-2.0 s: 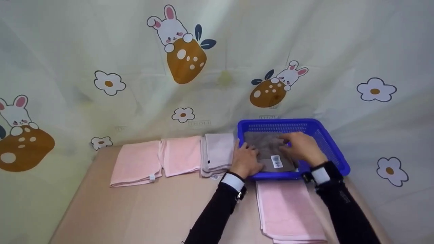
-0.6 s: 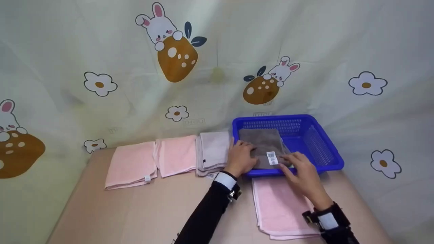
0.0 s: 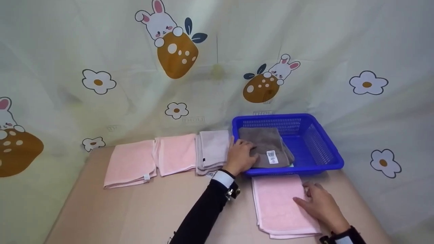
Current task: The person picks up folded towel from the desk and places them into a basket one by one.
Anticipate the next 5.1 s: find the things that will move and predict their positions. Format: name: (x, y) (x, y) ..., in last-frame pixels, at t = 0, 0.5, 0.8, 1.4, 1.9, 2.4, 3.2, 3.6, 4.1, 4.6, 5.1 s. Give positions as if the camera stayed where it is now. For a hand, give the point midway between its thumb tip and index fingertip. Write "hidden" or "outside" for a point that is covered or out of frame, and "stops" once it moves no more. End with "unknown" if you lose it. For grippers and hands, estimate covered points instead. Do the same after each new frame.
folded pink towel: (282, 206) (282, 206) (274, 208) (250, 210) (225, 210) (226, 211) (226, 210) (226, 211) (226, 210) (223, 202) (237, 166)
left hand: (254, 151) (256, 150) (252, 148) (203, 182) (203, 204) (204, 205) (206, 200) (205, 201) (201, 195) (198, 184) (214, 159)
right hand: (296, 194) (294, 194) (286, 197) (260, 198) (235, 200) (240, 201) (240, 200) (240, 201) (240, 200) (239, 193) (251, 156)

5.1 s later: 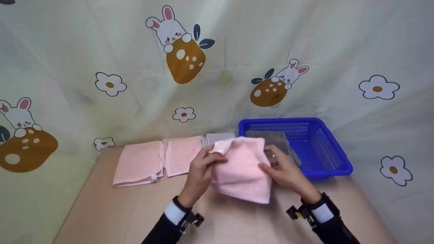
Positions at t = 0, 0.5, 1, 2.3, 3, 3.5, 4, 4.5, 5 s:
folded pink towel: (241, 169) (270, 147) (277, 145) (271, 150) stops
folded light grey towel: (218, 139) (218, 139) (218, 139) (218, 139) (218, 139) (218, 139) (218, 139) (220, 150) (222, 150)
left hand: (219, 163) (250, 144) (259, 143) (261, 154) (262, 155) (262, 153) (246, 145) (213, 166) (216, 167)
right hand: (256, 161) (282, 134) (288, 138) (285, 152) (285, 154) (286, 152) (289, 151) (285, 165) (285, 165)

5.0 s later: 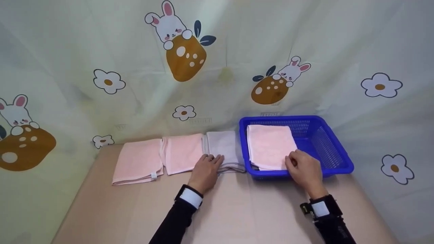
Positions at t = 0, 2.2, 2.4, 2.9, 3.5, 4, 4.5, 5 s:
folded light grey towel: (224, 150) hidden (229, 210) stops
right hand: (286, 163) (285, 163) (283, 164) (250, 189) (247, 205) (244, 207) stops

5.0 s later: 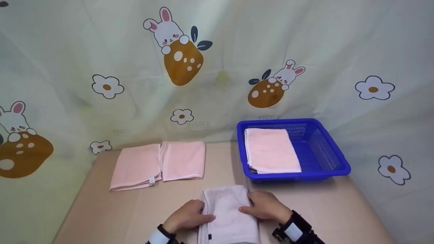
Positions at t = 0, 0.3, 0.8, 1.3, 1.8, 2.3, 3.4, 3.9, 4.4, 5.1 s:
folded light grey towel: (228, 216) (227, 216) (224, 209) (227, 204) (226, 196) (241, 169) (275, 145) (272, 146) (271, 148) (270, 149)
left hand: (208, 219) (207, 219) (201, 211) (202, 205) (204, 196) (214, 174) (252, 148) (257, 147) (258, 155) (257, 156)
right hand: (240, 209) (240, 209) (242, 202) (243, 193) (244, 185) (263, 166) (292, 137) (286, 146) (284, 151) (282, 152)

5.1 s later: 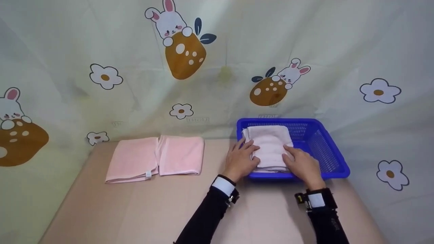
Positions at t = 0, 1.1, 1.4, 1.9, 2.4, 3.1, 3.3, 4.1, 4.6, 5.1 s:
folded pink towel: (181, 155) (181, 155) (181, 155) (181, 155) (181, 155) (181, 155) (181, 155) (181, 155) (182, 155) (201, 157)
left hand: (255, 155) (254, 154) (254, 153) (255, 153) (255, 153) (255, 153) (255, 151) (191, 151) (167, 165) (188, 169)
right hand: (281, 151) (282, 151) (282, 151) (282, 151) (282, 151) (282, 151) (283, 150) (250, 156) (240, 164) (240, 164)

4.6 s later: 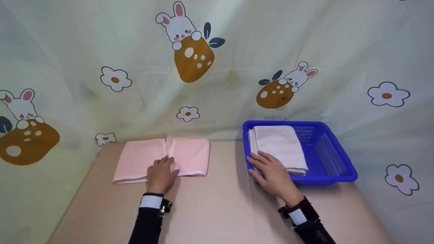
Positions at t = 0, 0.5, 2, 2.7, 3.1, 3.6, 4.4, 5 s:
folded pink towel: (189, 157) (208, 159) (227, 162) (222, 172) (219, 192) (223, 211) (224, 214) (229, 205)
left hand: (173, 166) (194, 171) (207, 154) (203, 164) (197, 181) (201, 196) (204, 197) (206, 190)
right hand: (247, 166) (246, 167) (246, 166) (246, 166) (246, 166) (247, 167) (240, 205) (243, 190)

